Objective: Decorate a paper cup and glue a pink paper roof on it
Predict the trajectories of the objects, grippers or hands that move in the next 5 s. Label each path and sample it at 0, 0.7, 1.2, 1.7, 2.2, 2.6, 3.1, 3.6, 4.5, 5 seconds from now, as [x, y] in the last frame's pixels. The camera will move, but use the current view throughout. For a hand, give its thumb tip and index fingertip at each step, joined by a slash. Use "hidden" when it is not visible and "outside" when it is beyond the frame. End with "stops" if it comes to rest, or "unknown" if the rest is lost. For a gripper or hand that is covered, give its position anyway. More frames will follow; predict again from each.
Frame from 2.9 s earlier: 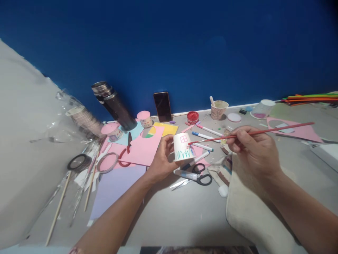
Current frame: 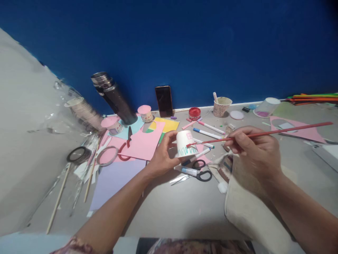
long red paintbrush: [259, 134] [263, 133] [263, 134] [264, 132] [262, 135] [267, 132] [265, 137] [265, 136] [264, 136] [267, 136]
right hand: [234, 132]/[231, 138] [235, 130]/[234, 137] [236, 130]/[233, 137] [236, 129]/[234, 137] [237, 132]/[233, 138] [243, 128]/[238, 135] [234, 134]/[230, 141] [234, 134]/[230, 141] [231, 136]/[227, 143] [233, 133]/[229, 141]

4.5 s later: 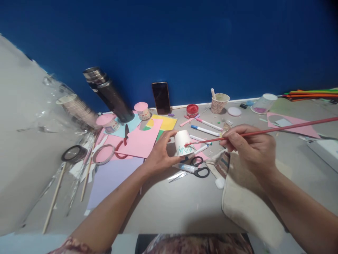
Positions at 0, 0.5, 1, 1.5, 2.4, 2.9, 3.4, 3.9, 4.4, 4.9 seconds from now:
right hand: [228, 132]/[225, 139] [231, 130]/[226, 137] [230, 130]/[226, 138] [230, 130]/[226, 137] [237, 134]/[234, 137] [232, 135]/[229, 140] [233, 133]/[230, 139] [232, 131]/[229, 138] [234, 131]/[230, 137] [229, 136]/[226, 140]

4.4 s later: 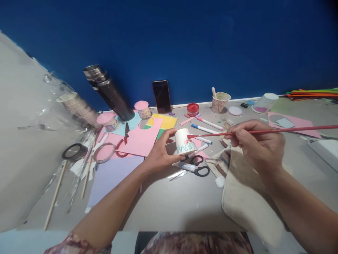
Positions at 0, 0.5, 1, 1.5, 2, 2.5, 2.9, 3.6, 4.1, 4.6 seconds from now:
long red paintbrush: [266, 131] [260, 136] [258, 136] [258, 137] [257, 137] [257, 135] [257, 134] [258, 135] stops
right hand: [235, 130]/[231, 135] [229, 135]/[226, 139] [226, 137]/[222, 142] [227, 136]/[224, 141] [225, 138]/[221, 143] [227, 136]/[223, 141] [226, 136]/[223, 140] [227, 135]/[224, 140] stops

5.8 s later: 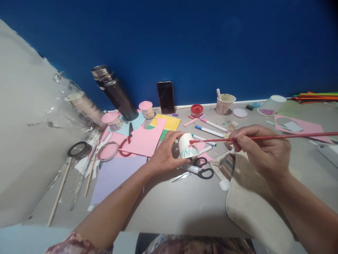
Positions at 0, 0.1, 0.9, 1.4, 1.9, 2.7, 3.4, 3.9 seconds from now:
white paper cup with drawings: [187, 145] [188, 145] [187, 144] [180, 139] [178, 134] [184, 140] stops
long red paintbrush: [269, 138] [267, 138] [268, 135] [270, 134] [278, 132] [275, 133] [268, 133] [270, 132]
left hand: [188, 160]/[187, 135] [188, 160]/[187, 136] [187, 158]/[185, 134] [181, 146]/[182, 129] [173, 144]/[173, 123] [180, 153]/[180, 128] [183, 156]/[182, 131] [183, 156]/[181, 131]
right hand: [236, 136]/[233, 140] [234, 137]/[231, 141] [237, 134]/[234, 139] [240, 130]/[236, 135] [245, 125]/[242, 131] [241, 130]/[237, 134] [235, 132]/[232, 136] [236, 132]/[233, 135]

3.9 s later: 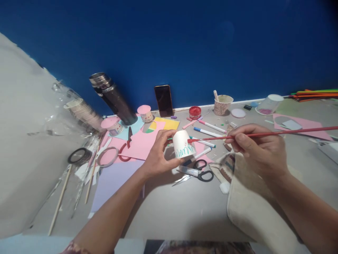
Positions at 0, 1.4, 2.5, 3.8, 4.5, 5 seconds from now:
left hand: [182, 159]/[179, 134] [182, 162]/[182, 137] [183, 161]/[181, 136] [182, 162]/[184, 138] stops
right hand: [233, 134]/[230, 137] [231, 137]/[229, 141] [233, 138]/[230, 141] [240, 129]/[239, 137] [232, 133]/[230, 140] [231, 136]/[229, 141]

